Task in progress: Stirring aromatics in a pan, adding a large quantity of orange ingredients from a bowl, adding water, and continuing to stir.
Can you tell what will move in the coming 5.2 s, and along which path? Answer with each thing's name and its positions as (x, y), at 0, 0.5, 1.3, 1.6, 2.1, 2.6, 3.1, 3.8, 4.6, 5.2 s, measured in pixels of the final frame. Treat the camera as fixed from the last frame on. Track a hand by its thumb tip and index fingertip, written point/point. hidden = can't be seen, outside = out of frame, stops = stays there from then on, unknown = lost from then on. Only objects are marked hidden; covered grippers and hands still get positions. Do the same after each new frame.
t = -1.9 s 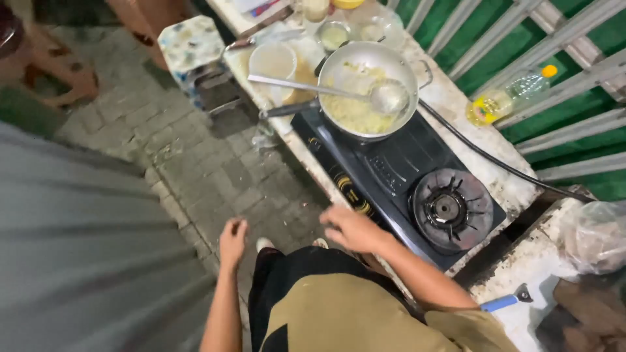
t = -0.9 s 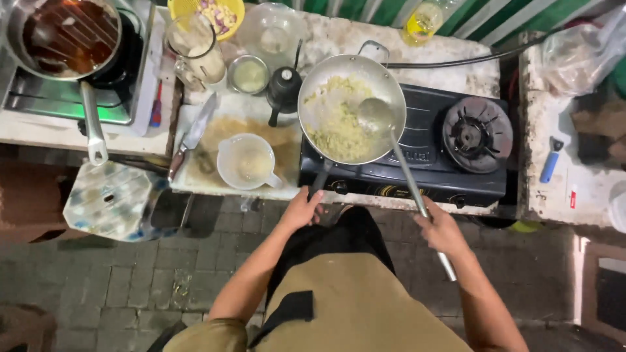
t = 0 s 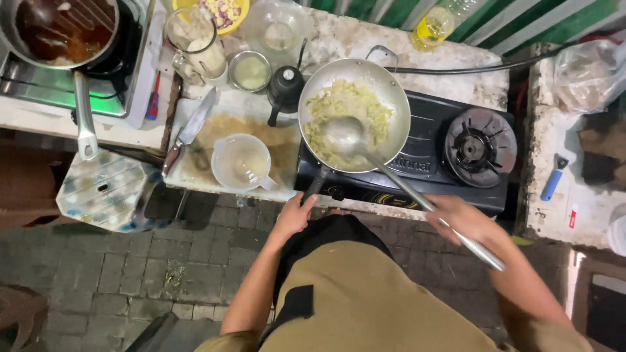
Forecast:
long metal ladle: (403, 184) (403, 170) (418, 165) (372, 157) (386, 156) (393, 151) (386, 159) (410, 145) (389, 157) (385, 162)
left hand: (314, 196)/(311, 204) (318, 192)/(311, 210) (317, 193)/(312, 205) (314, 193)/(312, 205) (313, 192)/(312, 204) (314, 193)/(309, 202) (320, 194)/(306, 194) (316, 193)/(309, 193) (316, 194)/(303, 194) (316, 193)/(304, 193)
right hand: (430, 215)/(415, 203) (429, 210)/(423, 210) (427, 205)/(431, 180) (397, 217)/(393, 191) (427, 209)/(419, 184) (440, 203)/(435, 182) (442, 202)/(427, 180) (452, 202)/(447, 175) (435, 210)/(428, 187) (424, 205)/(417, 182)

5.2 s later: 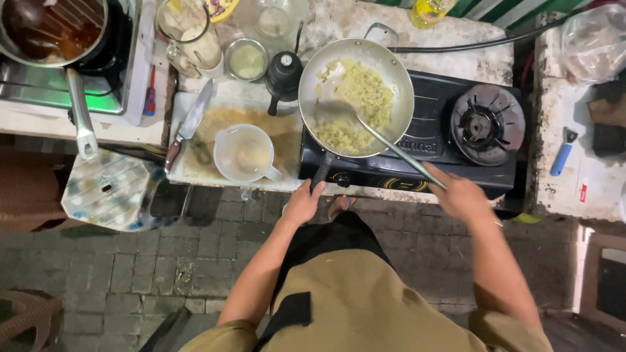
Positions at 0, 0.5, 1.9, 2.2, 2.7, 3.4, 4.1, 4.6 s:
long metal ladle: (389, 145) (446, 162) (387, 123) (407, 111) (405, 119) (404, 119) (419, 161) (411, 139)
right hand: (432, 186)/(424, 163) (478, 200)/(469, 174) (409, 171)/(408, 150) (428, 165)/(431, 144) (437, 168)/(434, 143) (433, 168)/(431, 145) (468, 208)/(460, 181) (444, 189)/(443, 166)

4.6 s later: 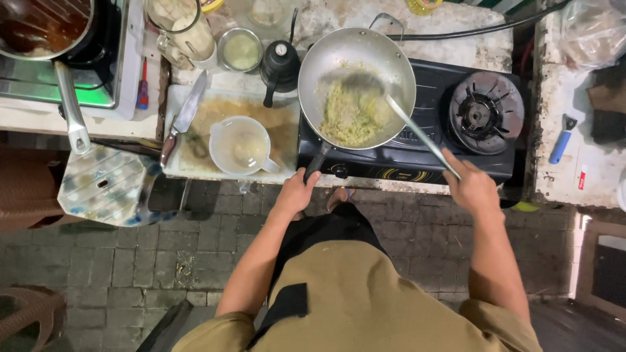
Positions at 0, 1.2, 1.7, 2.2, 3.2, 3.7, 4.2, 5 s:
long metal ladle: (411, 124) (406, 122) (394, 137) (401, 119) (384, 112) (410, 152) (390, 126) (373, 121)
left hand: (320, 172)/(307, 173) (321, 171)/(307, 172) (321, 172)/(308, 173) (318, 172)/(305, 172) (318, 170)/(305, 171) (319, 172)/(311, 178) (322, 173)/(309, 174) (271, 164)/(267, 172)
right hand: (445, 174)/(444, 151) (438, 171)/(436, 149) (443, 178)/(435, 157) (442, 168)/(434, 144) (410, 163)/(409, 141) (462, 192)/(453, 170) (418, 179)/(418, 157) (398, 176)/(400, 156)

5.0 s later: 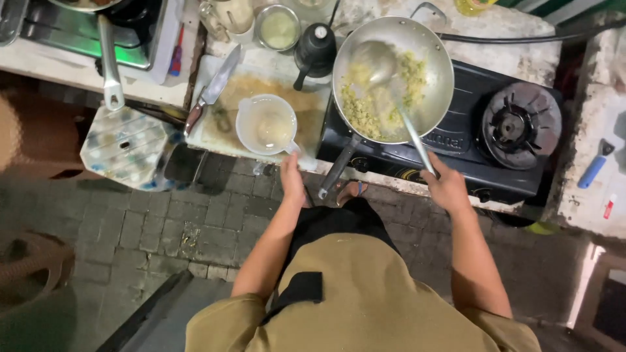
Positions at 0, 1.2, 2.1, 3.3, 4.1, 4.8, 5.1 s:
long metal ladle: (404, 117) (407, 124) hidden hidden hidden (359, 186) (359, 186)
clear plastic measuring cup: (266, 124) (259, 115) (248, 120) stops
left hand: (294, 147)/(288, 155) (232, 130)/(252, 145) (249, 205)/(252, 208) (86, 312)/(103, 311) outside unknown
right hand: (421, 177)/(425, 158) (439, 184)/(442, 163) unknown

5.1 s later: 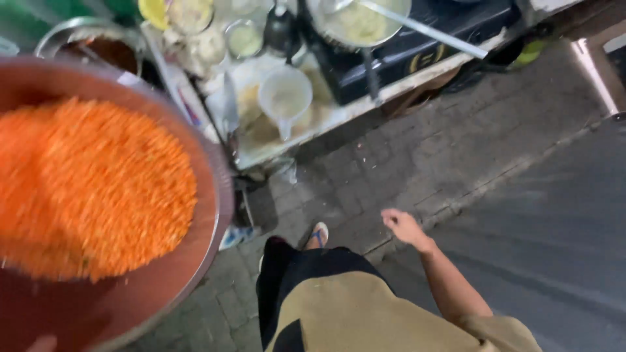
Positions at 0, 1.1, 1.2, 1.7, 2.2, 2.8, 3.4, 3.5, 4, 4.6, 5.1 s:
long metal ladle: (411, 23) outside outside outside outside outside stops
large brown plastic basin: hidden outside outside (248, 62) outside outside outside outside outside outside outside
right hand: (385, 217)/(382, 214) outside outside outside outside outside outside outside outside outside outside

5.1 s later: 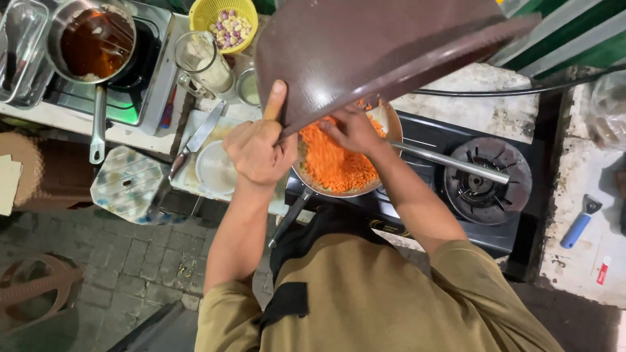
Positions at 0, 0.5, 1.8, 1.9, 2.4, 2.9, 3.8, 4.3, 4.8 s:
large brown plastic basin: (381, 44) (393, 34) (417, 33) (420, 40) (379, 28) (390, 24) (380, 22) (363, 28) (379, 41)
left hand: (281, 119)/(278, 141) (280, 129)/(276, 150) (294, 126)/(284, 147) (298, 127)/(283, 147) (268, 76)/(263, 96) (264, 113)/(255, 143) (265, 114)/(264, 137) (252, 119)/(252, 145) (264, 134)/(261, 156)
right hand: (326, 126)/(321, 113) (362, 70)/(364, 52) (343, 113)/(354, 82) (328, 125)/(334, 90) (369, 150)/(369, 143) (383, 0)/outside (313, 71)/(312, 54) (348, 47)/(349, 33) (377, 22)/outside

